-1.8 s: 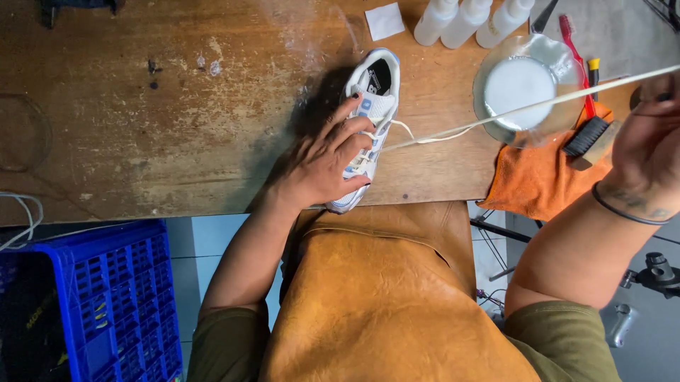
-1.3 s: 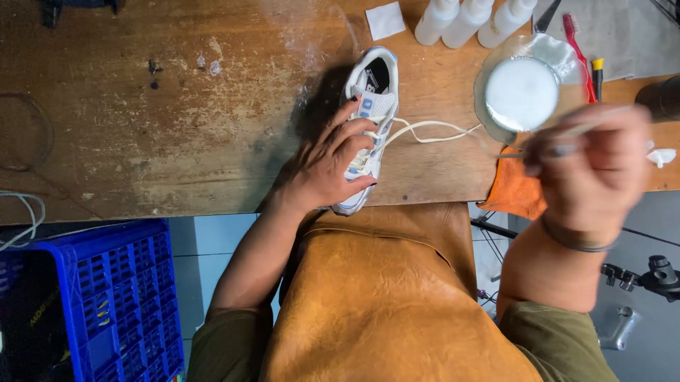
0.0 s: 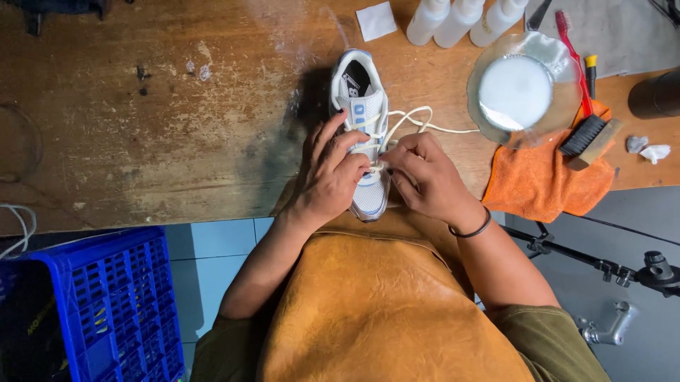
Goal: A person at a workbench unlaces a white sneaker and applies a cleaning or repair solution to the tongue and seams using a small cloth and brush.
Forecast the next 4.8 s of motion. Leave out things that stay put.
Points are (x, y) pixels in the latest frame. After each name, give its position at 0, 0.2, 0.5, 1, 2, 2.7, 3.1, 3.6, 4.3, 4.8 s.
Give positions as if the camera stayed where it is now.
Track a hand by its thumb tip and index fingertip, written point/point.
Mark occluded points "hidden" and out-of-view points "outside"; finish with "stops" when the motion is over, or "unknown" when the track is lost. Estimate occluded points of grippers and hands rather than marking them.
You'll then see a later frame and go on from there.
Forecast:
cream shoelace: (391, 133) (390, 136) (390, 135) (385, 131) (389, 138) (394, 138) (390, 143) (389, 140) (378, 145) (305, 163)
left hand: (371, 163)/(364, 165) (372, 168)/(364, 166) (378, 165)/(369, 167) (366, 163)/(362, 171) (377, 164)/(371, 152) (353, 166)/(356, 142) (361, 150)/(361, 149) (363, 152)/(357, 153) (348, 137)/(355, 146) (67, 199)/(80, 196)
right hand: (393, 165)/(385, 156) (384, 164)/(383, 161) (384, 163)/(386, 160) (396, 139)/(393, 138) (412, 135)/(416, 130) (496, 141)/(478, 131) (421, 164)/(420, 157) (390, 163)/(394, 163) (389, 152)/(385, 146) (386, 150)/(376, 140)

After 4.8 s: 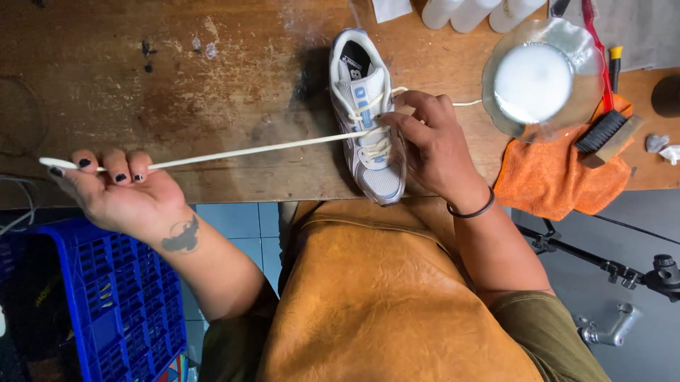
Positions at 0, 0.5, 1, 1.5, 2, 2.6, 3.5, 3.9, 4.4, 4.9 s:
cream shoelace: (308, 142) (346, 131) (335, 131) (335, 129) (338, 128) (339, 125) (362, 139) (374, 101) (390, 109) (412, 120)
left hand: (64, 167)/(78, 165) (318, 135)/(318, 125) (341, 136)/(339, 134) (343, 137)/(342, 140) (345, 129)/(343, 133) (342, 134)/(343, 134) (338, 125)/(334, 103) (366, 140)/(364, 91) (371, 152)/(366, 96) (377, 154)/(368, 108)
right hand: (391, 129)/(381, 119) (373, 135)/(364, 129) (366, 130)/(359, 129) (368, 133)/(356, 130) (368, 125)/(358, 120) (368, 119)/(356, 118) (361, 115)/(358, 109) (461, 35)/(465, 36) unknown

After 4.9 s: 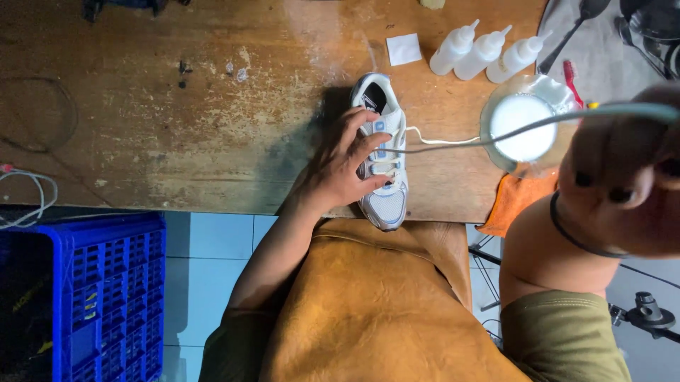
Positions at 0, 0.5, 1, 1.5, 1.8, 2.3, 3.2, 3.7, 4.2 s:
cream shoelace: (430, 147) (468, 179) (344, 171) (323, 175) (367, 170) (371, 171) (377, 176) stops
left hand: (389, 179)/(386, 137) (417, 189)/(434, 141) (290, 188)/(309, 182) (163, 183)/(149, 169) (352, 161)/(357, 160) (362, 153)/(360, 163) (369, 152)/(373, 158) (371, 155)/(381, 151) (378, 138)/(385, 114)
right hand: outside/(661, 183) (598, 282)/(629, 280) (411, 139)/(402, 122) (372, 124)/(366, 117) (380, 126)/(376, 121) (379, 127)/(376, 124) (379, 126)/(377, 123) (388, 138)/(386, 124) (392, 157)/(391, 156)

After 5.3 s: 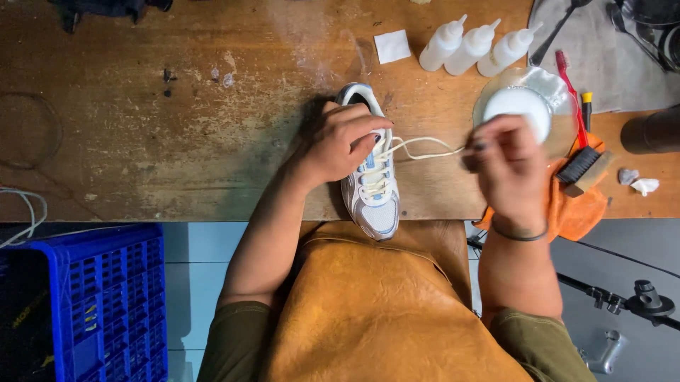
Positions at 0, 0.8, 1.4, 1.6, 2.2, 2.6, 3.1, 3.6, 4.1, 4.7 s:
white sneaker: (368, 161) (372, 164) (371, 165) (369, 165) (371, 165) (372, 166) (369, 165) (367, 171) (346, 173) (358, 175)
cream shoelace: (391, 154) (380, 166) (379, 168) (375, 168) (376, 166) (375, 166) (375, 164) (365, 164) (320, 147) (333, 148)
left hand: (375, 134)/(393, 127) (371, 132)/(386, 125) (372, 145)/(376, 143) (364, 143)/(372, 142) (360, 138)/(367, 138) (360, 134)/(369, 139) (363, 140)/(365, 145) (333, 131)/(338, 131) (123, 101)/(132, 97) (219, 128)/(211, 103)
right hand: (475, 135)/(482, 134) (400, 156)/(395, 150) (392, 155)/(389, 148) (391, 155)/(390, 148) (385, 150)/(385, 145) (379, 149)/(383, 143) (389, 149)/(387, 146) (381, 144)/(375, 137) (388, 148)/(380, 159) (404, 132)/(386, 139)

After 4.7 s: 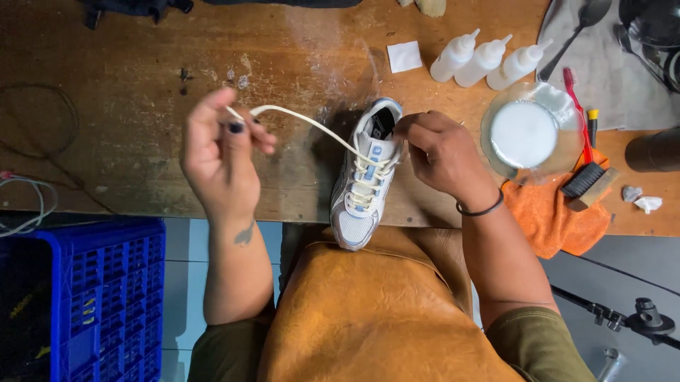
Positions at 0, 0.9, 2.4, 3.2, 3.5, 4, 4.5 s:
cream shoelace: (345, 145) (383, 172) (365, 179) (347, 155) (368, 170) (369, 174) (385, 204)
left hand: (236, 119)/(230, 94) (355, 148)/(348, 144) (344, 161)/(351, 153) (215, 128)/(219, 126) (324, 158)/(326, 153) (331, 161)/(341, 155) (395, 211)/(414, 214)
right hand: (414, 134)/(395, 140) (446, 135)/(449, 136) (364, 153)/(363, 149) (382, 144)/(373, 138) (416, 143)/(407, 136) (402, 155)/(400, 147) (386, 199)/(380, 190)

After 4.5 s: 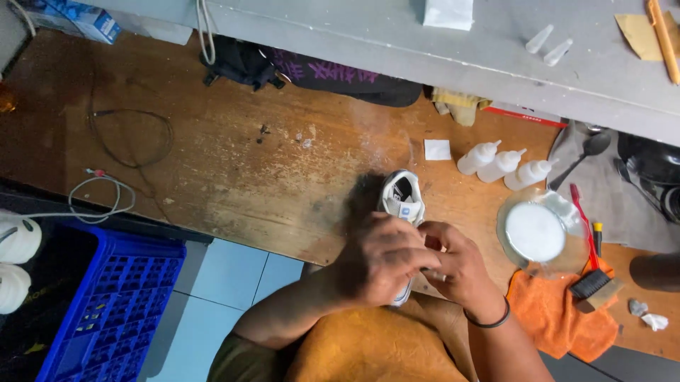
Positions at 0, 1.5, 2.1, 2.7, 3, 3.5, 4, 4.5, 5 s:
cream shoelace: (416, 255) (399, 231) (399, 227) (398, 226) (399, 230) (399, 227) (400, 230) (405, 229) (405, 218)
left hand: (429, 257)/(443, 262) (378, 229)/(378, 212) (375, 217)/(378, 213) (368, 221)/(374, 220) (385, 229)/(387, 228) (385, 227)/(385, 230) (403, 210)/(400, 206) (399, 222)/(416, 220) (404, 230)/(414, 226)
right hand: (415, 255)/(411, 245) (423, 238)/(419, 233) (438, 235)/(439, 224) (440, 235)/(435, 232) (420, 244)/(411, 241) (429, 216)/(428, 208) (421, 224)/(418, 218) (404, 233)/(409, 237) (410, 222)/(410, 220)

